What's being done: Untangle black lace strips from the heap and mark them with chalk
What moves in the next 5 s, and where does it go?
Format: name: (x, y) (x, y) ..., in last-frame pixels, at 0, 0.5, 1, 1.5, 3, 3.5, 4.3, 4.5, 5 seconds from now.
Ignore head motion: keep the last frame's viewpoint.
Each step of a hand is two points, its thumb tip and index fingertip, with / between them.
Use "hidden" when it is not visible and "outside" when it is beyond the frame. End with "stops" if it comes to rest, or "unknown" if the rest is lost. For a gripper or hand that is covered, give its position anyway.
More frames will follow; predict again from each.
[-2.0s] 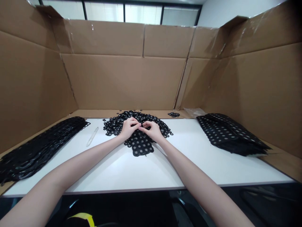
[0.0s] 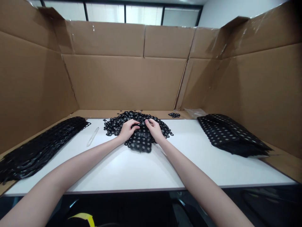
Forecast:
left hand: (139, 126)/(140, 125) (138, 127)/(138, 127) (140, 125)/(140, 122) (134, 121)/(134, 121) (129, 118)/(130, 111) (144, 125)/(145, 120) (143, 127)/(143, 125) stops
right hand: (145, 120)/(151, 126) (139, 128)/(145, 126) (140, 128)/(146, 128) (138, 129)/(145, 129) (143, 126)/(147, 126) (143, 123)/(143, 123) (140, 128)/(147, 132) stops

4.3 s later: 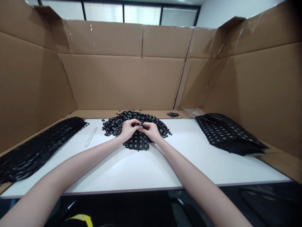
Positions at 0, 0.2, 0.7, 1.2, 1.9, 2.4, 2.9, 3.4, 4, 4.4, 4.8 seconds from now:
left hand: (141, 127)/(141, 125) (141, 126)/(142, 124) (141, 126)/(142, 125) (142, 128)/(142, 126) (142, 126)/(142, 128) (141, 123)/(140, 123) (136, 121)/(137, 120) (136, 120)/(136, 121) (122, 118)/(127, 116) (135, 127)/(135, 117) (135, 129)/(135, 124)
right hand: (138, 128)/(146, 132) (138, 128)/(145, 131) (139, 128)/(145, 133) (140, 129)/(143, 133) (139, 130)/(139, 132) (138, 129)/(144, 134) (138, 130)/(143, 134) (138, 130)/(142, 135) (138, 129)/(141, 132) (141, 126)/(142, 128) (139, 127)/(139, 129)

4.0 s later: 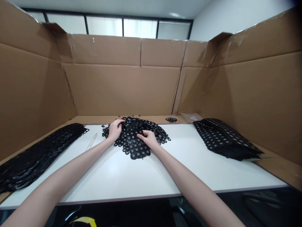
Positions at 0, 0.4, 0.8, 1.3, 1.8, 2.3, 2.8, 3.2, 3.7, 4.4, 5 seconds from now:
left hand: (122, 124)/(126, 122) (134, 133)/(134, 124) (135, 135)/(135, 130) (132, 135)/(132, 132) (133, 135)/(132, 132) (132, 135)/(130, 134) stops

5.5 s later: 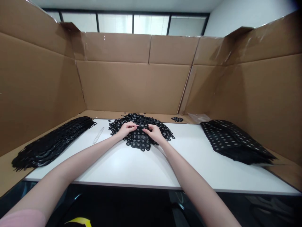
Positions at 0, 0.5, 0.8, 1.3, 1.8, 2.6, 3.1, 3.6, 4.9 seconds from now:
left hand: (137, 128)/(139, 128) (138, 129)/(140, 128) (137, 127)/(139, 125) (137, 128)/(137, 122) (136, 129)/(139, 124) (138, 129)/(141, 124) (137, 128)/(139, 125) (139, 127)/(138, 126) (136, 122)/(137, 125)
right hand: (143, 129)/(143, 131) (141, 132)/(145, 133) (140, 132)/(144, 133) (138, 133)/(141, 128) stops

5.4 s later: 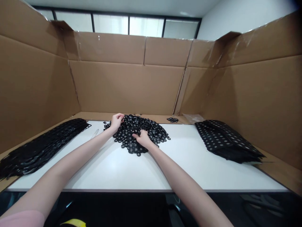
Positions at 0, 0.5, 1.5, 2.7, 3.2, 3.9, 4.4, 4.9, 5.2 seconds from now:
left hand: (125, 116)/(125, 118) (128, 121)/(129, 122) (141, 129)/(142, 132) (141, 127)/(141, 132) (139, 125)/(140, 131) (140, 124)/(141, 127) (133, 118)/(134, 118) (139, 133)/(141, 126) (138, 133)/(139, 128)
right hand: (133, 135)/(137, 137) (134, 133)/(135, 132) (138, 134)/(137, 136) (139, 134)/(138, 138) (137, 135)/(138, 138) (134, 133)/(134, 135) (135, 132)/(135, 133) (139, 128)/(140, 130) (137, 131)/(139, 131)

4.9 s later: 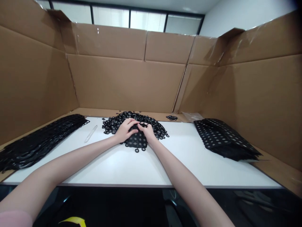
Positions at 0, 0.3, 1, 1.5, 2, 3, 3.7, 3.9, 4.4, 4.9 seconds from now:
left hand: (137, 129)/(139, 123) (136, 130)/(137, 125) (136, 131)/(134, 130) (136, 131)/(134, 131) (137, 131)/(135, 131) (136, 131)/(136, 131) (137, 131)/(136, 131) (137, 132)/(137, 129) (136, 130)/(138, 130) (137, 131)/(136, 131)

